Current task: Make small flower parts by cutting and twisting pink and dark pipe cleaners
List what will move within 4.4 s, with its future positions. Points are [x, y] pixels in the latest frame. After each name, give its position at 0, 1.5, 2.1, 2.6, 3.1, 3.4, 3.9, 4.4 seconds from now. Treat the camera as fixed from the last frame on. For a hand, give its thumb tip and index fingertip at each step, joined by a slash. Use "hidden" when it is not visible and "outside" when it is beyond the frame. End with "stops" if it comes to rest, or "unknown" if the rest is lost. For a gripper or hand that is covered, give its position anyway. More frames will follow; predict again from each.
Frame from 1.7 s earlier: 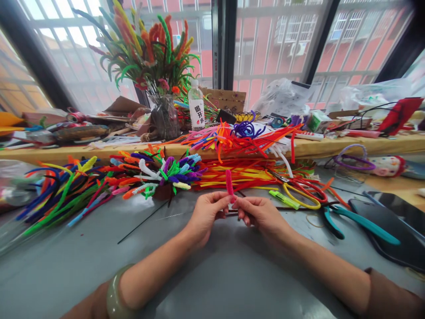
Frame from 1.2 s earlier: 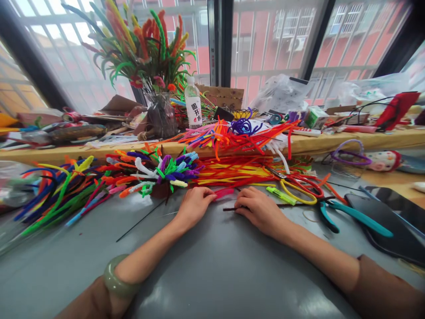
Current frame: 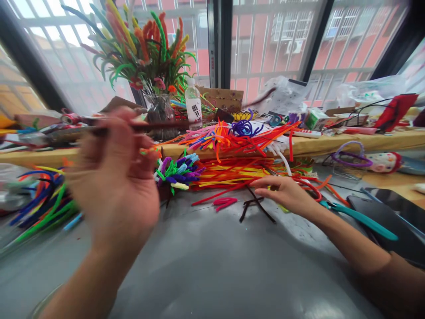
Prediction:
long dark brown pipe cleaner: hidden [243, 244] [245, 247] [251, 251] [250, 247] [255, 250] [250, 235] [236, 199]
right hand: [257, 190]/[250, 184] [233, 207]/[237, 220] [234, 210]/[239, 223] [235, 213]/[241, 228] [235, 210]/[243, 226] [238, 209]/[235, 223] [238, 202]/[230, 216] [248, 201]/[252, 216]

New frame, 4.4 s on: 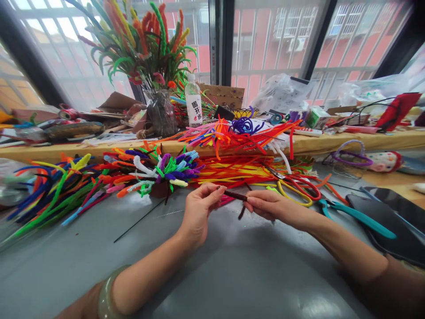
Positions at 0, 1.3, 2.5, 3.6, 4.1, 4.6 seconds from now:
long dark brown pipe cleaner: [236, 196] [245, 251] [232, 206] [215, 190] [209, 184] [212, 183]
red and yellow scissors: [294, 184] [294, 184] [294, 184] [287, 188] [273, 219] [255, 244]
left hand: [226, 188]/[223, 191] [256, 243]/[258, 262] [238, 203]/[240, 216] [220, 190]/[223, 196] [215, 184]/[218, 189] [218, 184]/[219, 190]
right hand: [248, 198]/[251, 214] [257, 213]/[270, 225] [253, 182]/[251, 184] [271, 186]/[281, 195] [268, 187]/[254, 214] [252, 216]/[233, 260]

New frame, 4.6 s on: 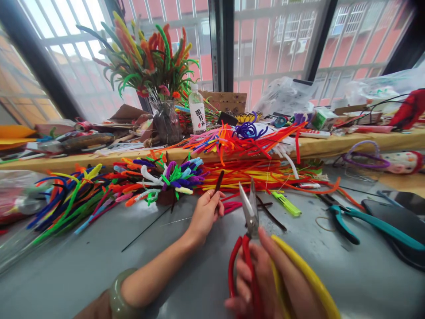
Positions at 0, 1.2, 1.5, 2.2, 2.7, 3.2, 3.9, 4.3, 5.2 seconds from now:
folded pink pipe cleaner: [232, 206] [232, 206] [232, 206] [232, 206] [232, 206] [232, 206] [231, 208] [230, 202] [235, 197]
long dark brown pipe cleaner: [216, 191] [230, 192] [235, 190] [231, 193] [235, 198] [257, 188] [271, 215] hidden hidden
red and yellow scissors: [262, 257] [263, 211] [270, 201] [284, 186] [275, 191] [285, 195] stops
left hand: [222, 192]/[224, 197] [230, 199]/[234, 209] [232, 203]/[235, 214] [232, 202]/[236, 209] [235, 203]/[240, 213] [237, 205]/[239, 214] [228, 212]/[227, 207] [222, 206]/[221, 208] [228, 204]/[230, 205]
right hand: [258, 225]/[240, 274] [254, 184]/[246, 214] [265, 173]/[258, 205] [265, 182]/[280, 194] [266, 189]/[266, 189] [266, 181]/[269, 183] [255, 201]/[250, 200] [253, 207]/[249, 205] [239, 205]/[237, 202]

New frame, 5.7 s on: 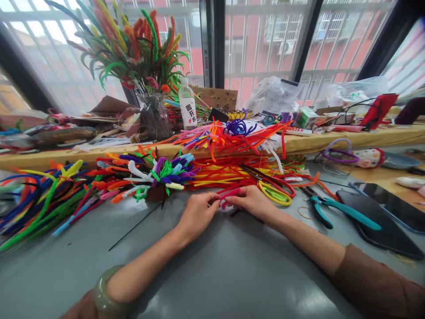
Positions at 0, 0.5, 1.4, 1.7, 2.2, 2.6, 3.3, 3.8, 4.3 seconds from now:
folded pink pipe cleaner: [228, 194] [228, 193] [234, 188] [235, 188] [230, 190] [227, 189] [230, 191] stops
left hand: [220, 201]/[225, 201] [224, 198]/[226, 201] [213, 206]/[217, 207] [208, 205]/[210, 206] [229, 203]/[229, 196] [226, 195]/[227, 201] [228, 200]/[229, 200] [230, 204]/[228, 197] [225, 198]/[233, 200]
right hand: [226, 198]/[224, 204] [234, 191]/[228, 195] [233, 188]/[228, 185] [234, 188]/[229, 184] [232, 191]/[229, 192] [229, 194]/[227, 197] [230, 193]/[228, 193] [233, 190]/[230, 190] [234, 189]/[231, 188]

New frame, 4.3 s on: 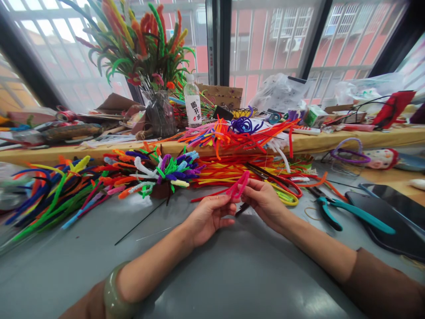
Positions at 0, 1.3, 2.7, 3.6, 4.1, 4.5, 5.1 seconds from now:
thin silver wire: [155, 234] [194, 209] [230, 195] [235, 180] [247, 235] stops
left hand: [231, 197]/[239, 198] [215, 205]/[215, 208] [227, 196]/[228, 195] [215, 178]/[217, 173] [233, 192]/[235, 190] [235, 194]/[238, 192] [235, 193]/[236, 190]
right hand: [240, 187]/[237, 186] [243, 184]/[240, 184] [244, 183]/[237, 184] [255, 176]/[247, 177] [233, 205]/[235, 212] stops

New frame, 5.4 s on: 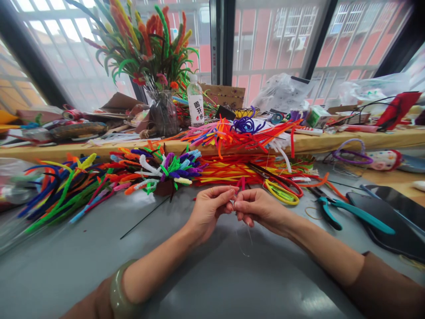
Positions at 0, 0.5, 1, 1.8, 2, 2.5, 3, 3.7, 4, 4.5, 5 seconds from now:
thin silver wire: [248, 232] [248, 232] [247, 233] [222, 194] [222, 190] [228, 187] [231, 184] [238, 211] [239, 209] hidden hidden
left hand: [235, 191]/[237, 188] [235, 191]/[238, 190] [236, 191]/[238, 190] [220, 180]/[219, 179] [218, 180]/[217, 177] [217, 179]/[215, 176] [216, 182]/[217, 171] [231, 217]/[234, 219] [231, 216]/[234, 218] [228, 204]/[232, 212] [231, 196]/[234, 202]
right hand: [234, 204]/[236, 211] [233, 205]/[236, 212] [232, 204]/[234, 211] [234, 193]/[222, 205] [236, 191]/[225, 202] [237, 193]/[238, 206] [245, 196]/[250, 209] [243, 213]/[245, 219] [243, 213]/[244, 218] [298, 191]/[308, 189] [336, 221]/[343, 222]

